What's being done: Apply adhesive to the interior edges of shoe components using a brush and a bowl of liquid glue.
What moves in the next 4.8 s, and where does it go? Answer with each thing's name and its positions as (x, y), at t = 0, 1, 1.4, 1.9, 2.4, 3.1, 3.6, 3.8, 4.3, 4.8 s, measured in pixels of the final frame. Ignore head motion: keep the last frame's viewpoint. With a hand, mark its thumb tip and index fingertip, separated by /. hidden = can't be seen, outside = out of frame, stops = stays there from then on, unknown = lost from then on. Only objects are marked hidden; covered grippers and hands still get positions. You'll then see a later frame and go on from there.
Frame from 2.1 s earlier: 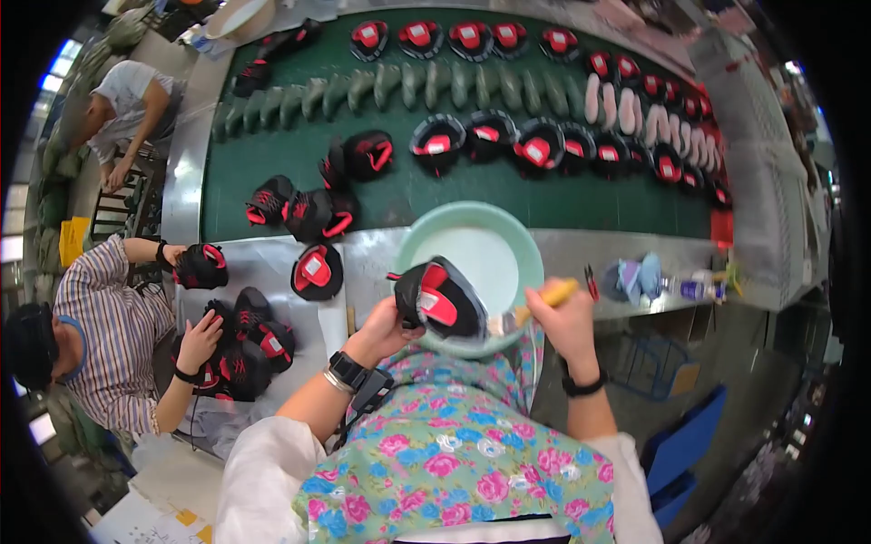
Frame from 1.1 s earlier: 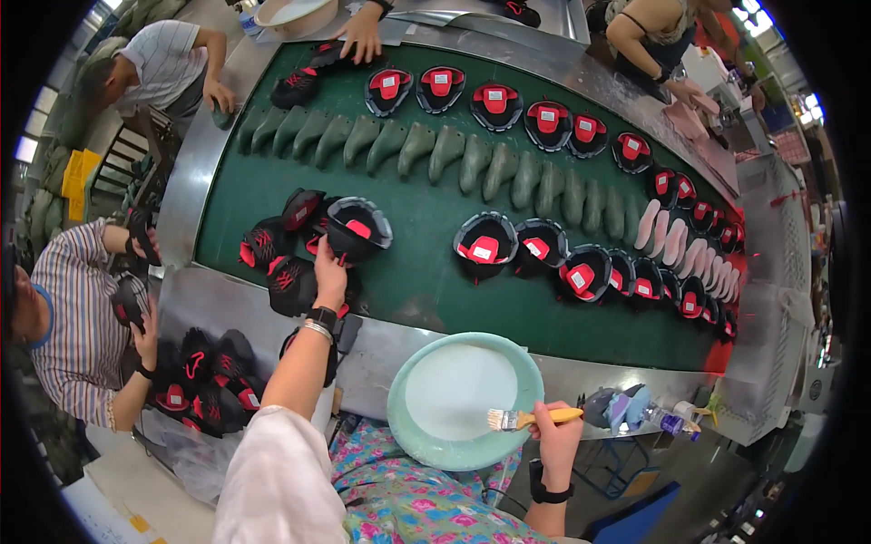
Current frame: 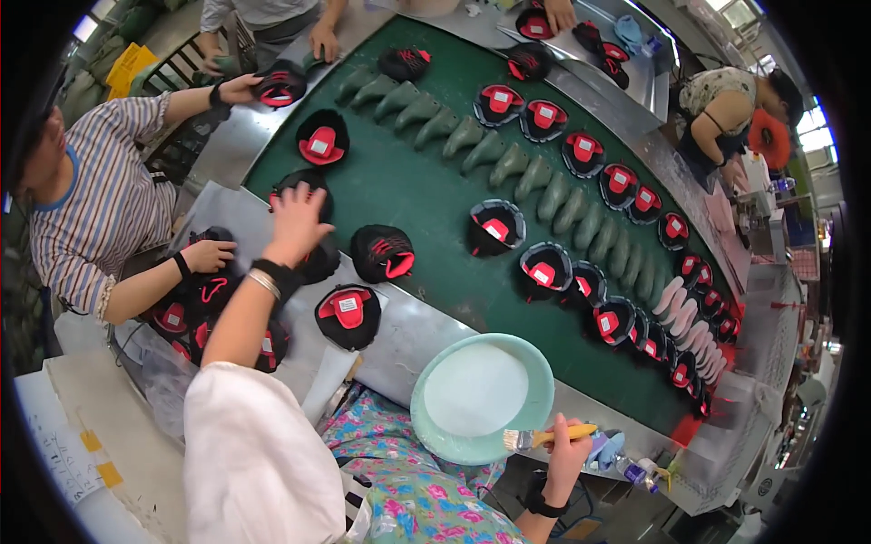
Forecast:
yellow-handled glue brush: (550, 435) (476, 430) (462, 457) (484, 403) (494, 418) (477, 452) (514, 443) (486, 452) (486, 422) (490, 421)
black and red shoe upper: (382, 253) (479, 349) (415, 381) (333, 448) (401, 380) (425, 367) (413, 370) (391, 373) (405, 397) (447, 207)
black and red shoe upper: (313, 258) (270, 245) stops
left hand: (325, 229)/(324, 187) (416, 423)/(440, 362) (389, 423)/(411, 370) (317, 471)/(354, 451) (384, 386)/(402, 379) (403, 389)/(422, 349) (391, 376)/(409, 369) (381, 366)/(401, 376) (397, 366)/(407, 377) (409, 230)/(409, 212)
right hand: (561, 416)/(554, 433) (447, 428)/(474, 403) (438, 456)/(441, 444) (479, 402)/(484, 399) (488, 423)/(497, 414) (476, 445)/(474, 450) (510, 438)/(514, 437) (483, 451)/(491, 443) (489, 411)/(489, 418) (501, 410)/(495, 418)

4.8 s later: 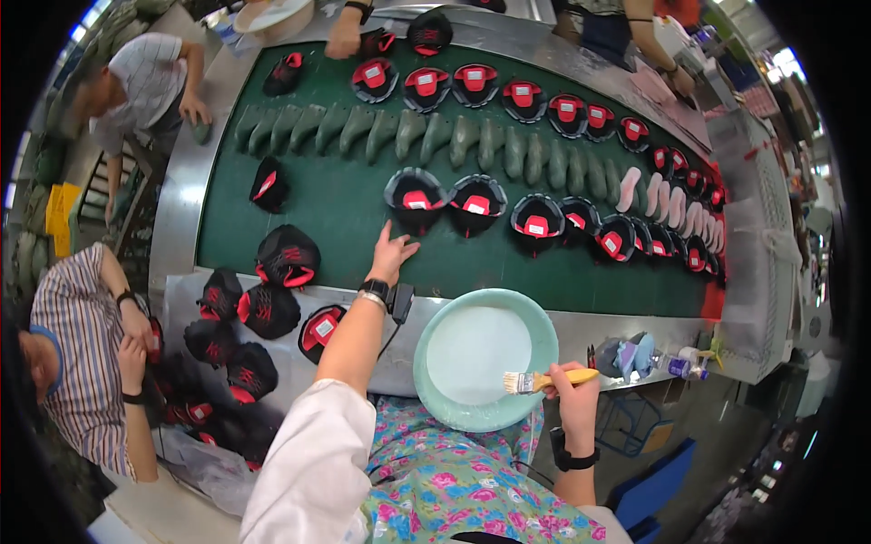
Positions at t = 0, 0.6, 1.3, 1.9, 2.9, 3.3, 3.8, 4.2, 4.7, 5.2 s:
yellow-handled glue brush: (550, 379) (519, 371) (474, 391) (524, 362) (514, 381) (499, 407) (463, 413) (498, 392) (497, 367) (450, 336)
black and red shoe upper: (288, 256) (292, 253) (441, 377) (409, 467) (457, 401) (460, 382) (428, 400) (417, 385) (384, 202) (384, 202)
black and red shoe upper: hidden hidden (297, 252) (297, 252) (297, 252) (297, 252) (297, 252) (297, 252) (297, 252) (334, 242)
left hand: (399, 239)/(390, 222) (309, 276)/(288, 235) (424, 373)/(415, 317) (393, 454)/(403, 423) (424, 392)/(433, 353) (423, 373)/(429, 334) (397, 360)/(418, 381) (389, 352)/(399, 364) (355, 238)/(341, 218) (338, 269)/(325, 244)
right hand: (555, 366)/(552, 375) (509, 347)/(502, 358) (434, 413)/(440, 372) (517, 354)/(516, 354) (510, 384)/(514, 376) (497, 404)/(499, 404) (461, 420)/(462, 407) (495, 383)/(499, 390) (504, 359)/(501, 364) (432, 332)/(435, 323)

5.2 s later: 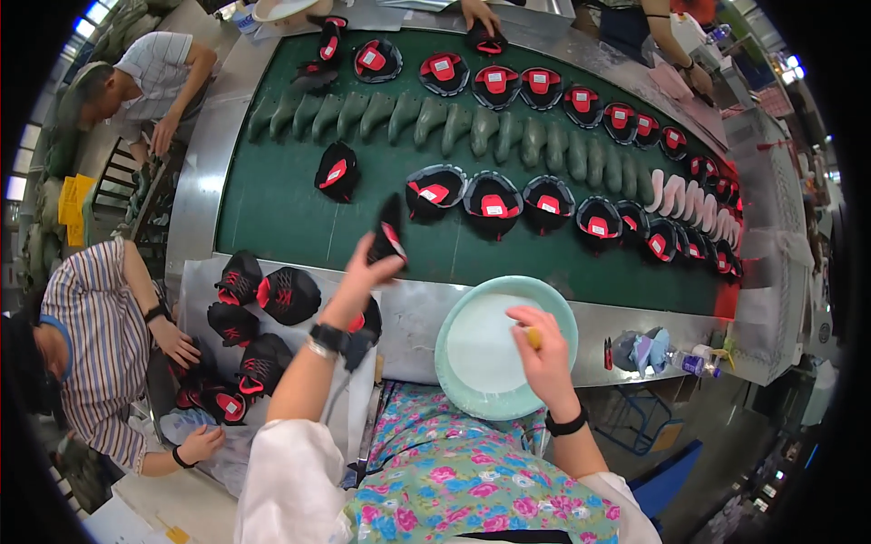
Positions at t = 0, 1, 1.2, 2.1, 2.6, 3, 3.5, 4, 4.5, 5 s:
yellow-handled glue brush: (529, 333) (525, 358) (509, 352) (534, 404) (546, 399) (529, 384) (538, 368) (523, 353) (438, 361) (511, 365)
black and red shoe upper: (388, 235) (439, 444) (438, 432) (494, 379) (461, 386) (458, 397) (405, 179) stops
black and red shoe upper: (336, 171) (336, 171) (336, 171) (336, 171) (336, 171) (336, 171) (336, 171) (333, 177) (378, 327) (394, 467)
left hand: (396, 264)/(375, 238) (420, 449)/(439, 436) (416, 436)/(434, 407) (455, 378)/(464, 340) (429, 353)/(450, 352) (427, 353)/(442, 357) (382, 218)/(371, 204) (343, 195)/(335, 200) (389, 336)/(383, 294) (390, 437)/(409, 414)
right hand: (512, 330)/(514, 321) (519, 353)/(522, 351) (503, 354)/(507, 348) (531, 397)/(531, 403) (535, 405)/(542, 396) (525, 374)/(529, 379) (535, 354)/(538, 364) (510, 333)/(506, 337) (425, 366)/(423, 343) (497, 358)/(502, 353)

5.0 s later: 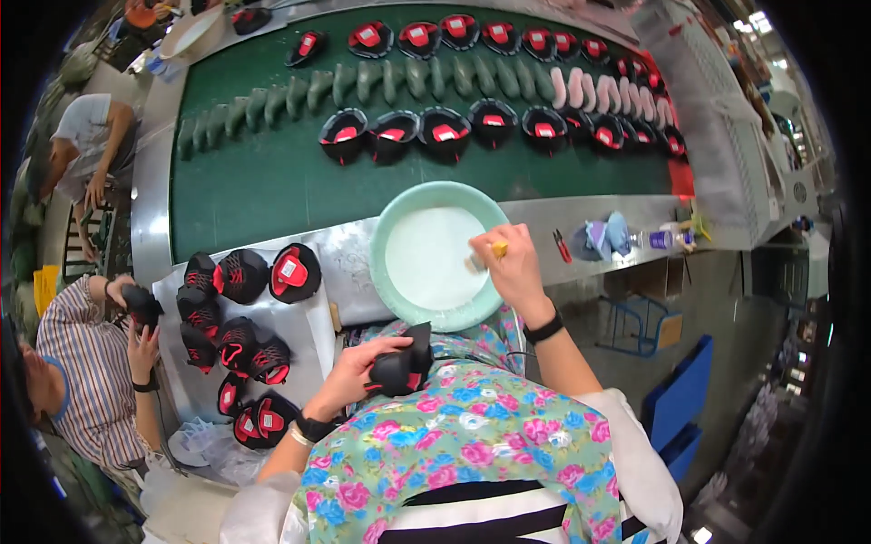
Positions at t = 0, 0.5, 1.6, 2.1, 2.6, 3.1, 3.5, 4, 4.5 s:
yellow-handled glue brush: (487, 256) (469, 262) (466, 266) (478, 264) (469, 254) (358, 252) (356, 238) (430, 254) (437, 265)
black and red shoe upper: (401, 363) (401, 304) (391, 290) (359, 245) (308, 166) stops
black and red shoe upper: (294, 273) (294, 273) (294, 273) (294, 273) (294, 273) (299, 254) (323, 217) (360, 352) (360, 307)
left hand: (395, 366)/(405, 335) (376, 316)/(379, 293) (359, 277)/(382, 279) (344, 257)/(348, 252) (317, 207)/(306, 196) (288, 268)/(277, 270) (326, 277)/(297, 246) (351, 351)/(361, 328) (339, 318)/(341, 295)
right hand: (471, 252)/(476, 248) (463, 267)/(464, 259) (453, 273)/(458, 265) (473, 250)/(482, 261) (467, 241)/(474, 251) (342, 257)/(344, 252) (327, 259)/(326, 234) (413, 249)/(418, 245) (433, 269)/(437, 263)

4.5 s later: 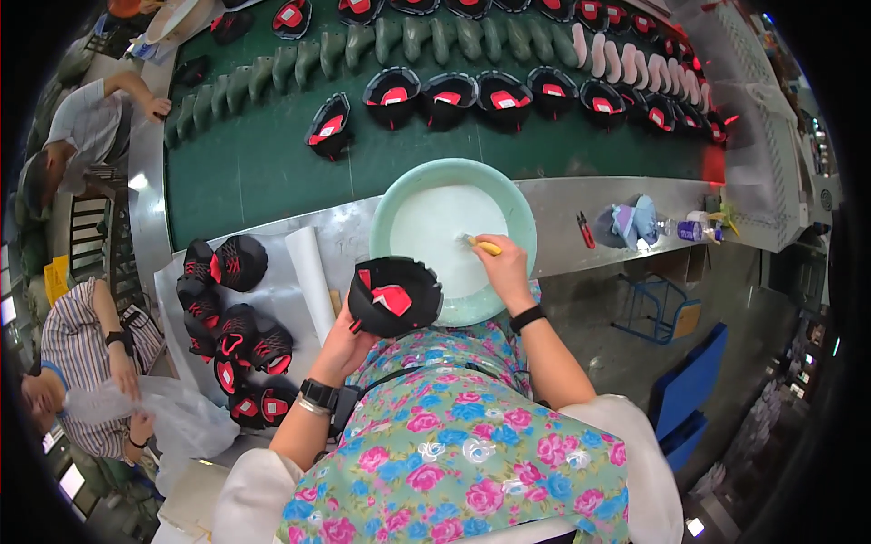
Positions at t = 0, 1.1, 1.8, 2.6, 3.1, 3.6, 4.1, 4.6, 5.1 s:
yellow-handled glue brush: (480, 245) (511, 251) (490, 241) (433, 223) (361, 278) (365, 322) (450, 245) (404, 269) (440, 292)
black and red shoe upper: (395, 296) (393, 272) (334, 231) (302, 132) stops
black and red shoe upper: (240, 262) (240, 262) (240, 262) (237, 276) (284, 272) (312, 299) (345, 352) (372, 298) (374, 269)
left hand: (370, 310)/(371, 280) (357, 277)/(371, 257) (322, 250)/(325, 240) (236, 261)/(228, 263) (298, 262)/(320, 243) (343, 318)/(313, 263) (344, 367)/(350, 330) (353, 302)/(360, 274) (355, 286)/(352, 247)
right hand: (477, 250)/(481, 242) (500, 251)/(507, 249) (484, 224)/(491, 235) (417, 199)/(419, 217) (348, 287)/(323, 279) (349, 339)/(349, 309) (441, 245)/(447, 241) (406, 278)/(405, 262) (432, 278)/(441, 295)

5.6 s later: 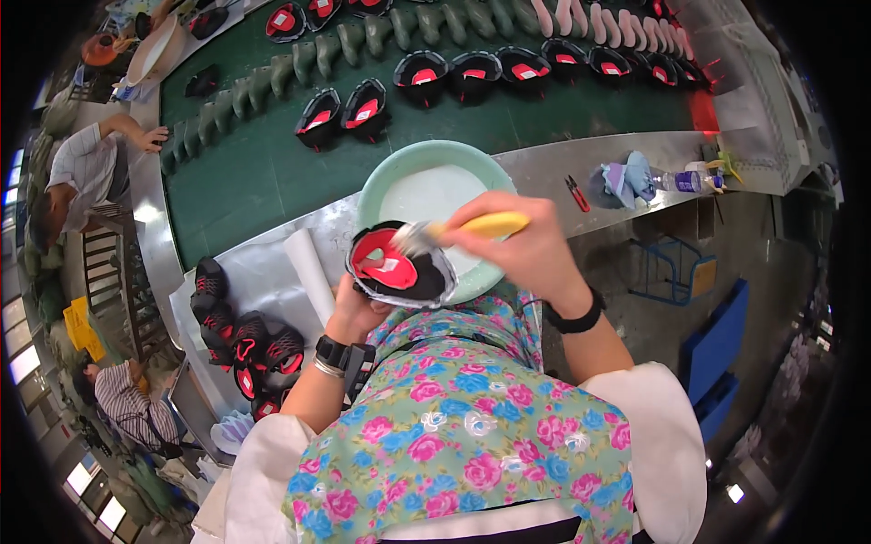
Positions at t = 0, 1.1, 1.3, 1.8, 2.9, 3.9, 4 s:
yellow-handled glue brush: (460, 230) (468, 203) (456, 198) (400, 214) (457, 219) (456, 260) (454, 266)
black and red shoe upper: (399, 265) (279, 132) stops
black and red shoe upper: (210, 279) (210, 279) (206, 285) (190, 263) (374, 358) (391, 267) (390, 266)
left hand: (369, 253)/(395, 252) (293, 177)/(282, 173) (221, 282)/(191, 285) (206, 260)/(192, 266) (366, 365)/(372, 336) (377, 286)/(373, 250) (377, 286)/(370, 248)
right hand: (456, 238)/(458, 230) (456, 185)/(468, 196) (437, 164)/(447, 183) (374, 202)/(382, 212) (444, 219)/(450, 215) (448, 256)/(459, 258) (444, 260)/(455, 264)

